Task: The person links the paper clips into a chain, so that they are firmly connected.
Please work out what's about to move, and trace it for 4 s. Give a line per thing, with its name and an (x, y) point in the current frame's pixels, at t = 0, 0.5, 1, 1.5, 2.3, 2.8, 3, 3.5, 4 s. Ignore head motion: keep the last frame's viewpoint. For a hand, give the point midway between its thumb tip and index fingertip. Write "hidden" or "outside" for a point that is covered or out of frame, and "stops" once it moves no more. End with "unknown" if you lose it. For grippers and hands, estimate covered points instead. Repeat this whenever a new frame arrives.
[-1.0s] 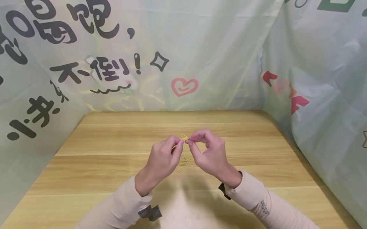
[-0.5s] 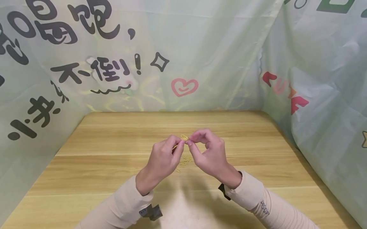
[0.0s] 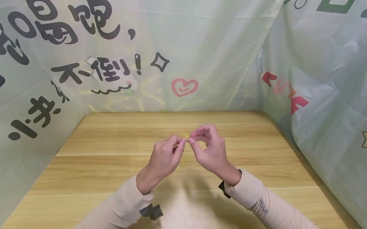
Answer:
yellow paper clip chain: (181, 142) (182, 141) (183, 140) (183, 138) (177, 143) (174, 143) (177, 140) (174, 139) (174, 135)
left hand: (186, 144) (188, 144) (188, 144) (183, 143) (184, 143) (180, 142) (181, 145) (177, 144) (177, 140)
right hand: (196, 136) (195, 137) (195, 140) (197, 141) (191, 136) (191, 144) (190, 146) (186, 130) (189, 128)

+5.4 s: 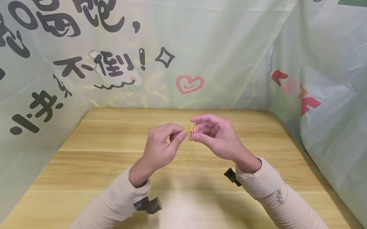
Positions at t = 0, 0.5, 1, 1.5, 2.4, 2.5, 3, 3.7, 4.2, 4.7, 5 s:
yellow paper clip chain: (185, 132) (187, 132) (187, 137) (186, 137) (185, 139) (184, 139) (187, 139) stops
yellow paper clip: (193, 128) (193, 129) (191, 134) (191, 134) (191, 138) (190, 138) (194, 138) (194, 143) (195, 143) (193, 145) (192, 143)
left hand: (188, 134) (189, 136) (183, 137) (180, 138) (182, 140) (183, 139) (185, 140) (183, 142) stops
right hand: (195, 130) (195, 132) (193, 137) (193, 136) (192, 142) (193, 142) (198, 136) (196, 139) (197, 139) (195, 141) (195, 141)

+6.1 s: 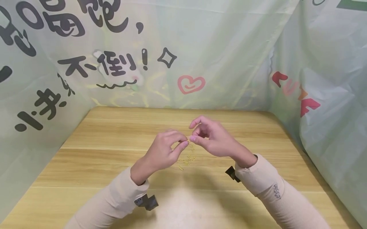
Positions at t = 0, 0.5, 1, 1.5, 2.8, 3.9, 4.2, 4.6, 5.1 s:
yellow paper clip chain: (189, 141) (186, 141) (186, 137) (180, 136) (182, 140) (185, 140) (186, 140) (189, 141) (189, 138)
left hand: (191, 143) (188, 147) (187, 142) (182, 141) (183, 145) unknown
right hand: (194, 134) (196, 151) (200, 153) (200, 151) (196, 149) (199, 137) (202, 139) (202, 133) (197, 133)

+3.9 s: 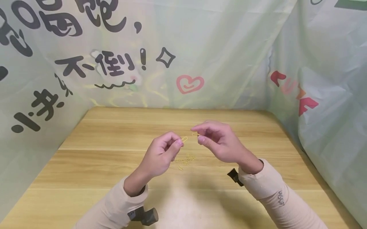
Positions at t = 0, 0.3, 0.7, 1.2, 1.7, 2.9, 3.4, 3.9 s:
right hand: (198, 137) (201, 139) (201, 133) (197, 133) (196, 136) (195, 131) (191, 155) (194, 153)

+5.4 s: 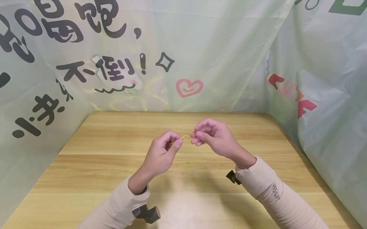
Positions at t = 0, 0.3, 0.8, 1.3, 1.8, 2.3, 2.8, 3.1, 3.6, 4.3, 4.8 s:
yellow paper clip chain: (182, 139) (182, 140) (183, 140) (185, 141) (185, 141) (186, 142) (186, 142) (186, 143) (186, 146) (186, 145) (188, 148)
yellow paper clip: (194, 135) (195, 134) (197, 138) (197, 142) (196, 142) (194, 141) (194, 141) (195, 141) (196, 144) stops
left hand: (185, 143) (184, 144) (186, 144) (187, 145) (188, 145) (190, 145) (190, 145) (190, 145) (191, 147) stops
right hand: (198, 134) (196, 134) (198, 138) (200, 141) (200, 142) (198, 139) (197, 138) (197, 139) (197, 142) (196, 144) (199, 142)

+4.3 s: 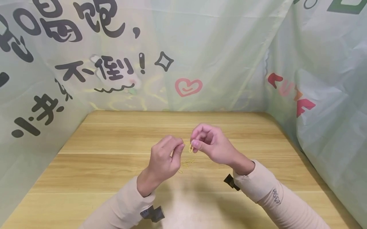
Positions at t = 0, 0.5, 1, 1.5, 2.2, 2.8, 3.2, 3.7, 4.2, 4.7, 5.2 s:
yellow paper clip chain: (185, 144) (187, 147) (187, 149) (185, 145) (180, 141) (182, 140) (181, 137) (182, 138) (181, 137) (183, 143) (183, 144)
yellow paper clip: (191, 147) (194, 146) (194, 147) (190, 143) (185, 138) hidden hidden hidden hidden hidden hidden
left hand: (187, 146) (189, 148) (189, 149) (186, 148) (186, 145) (184, 142) (182, 141) (186, 140) (185, 140) (189, 145) (190, 146)
right hand: (195, 143) (197, 141) (197, 144) (194, 145) (192, 143) (193, 162) (189, 140) (196, 134) (194, 137) (197, 140) (197, 140)

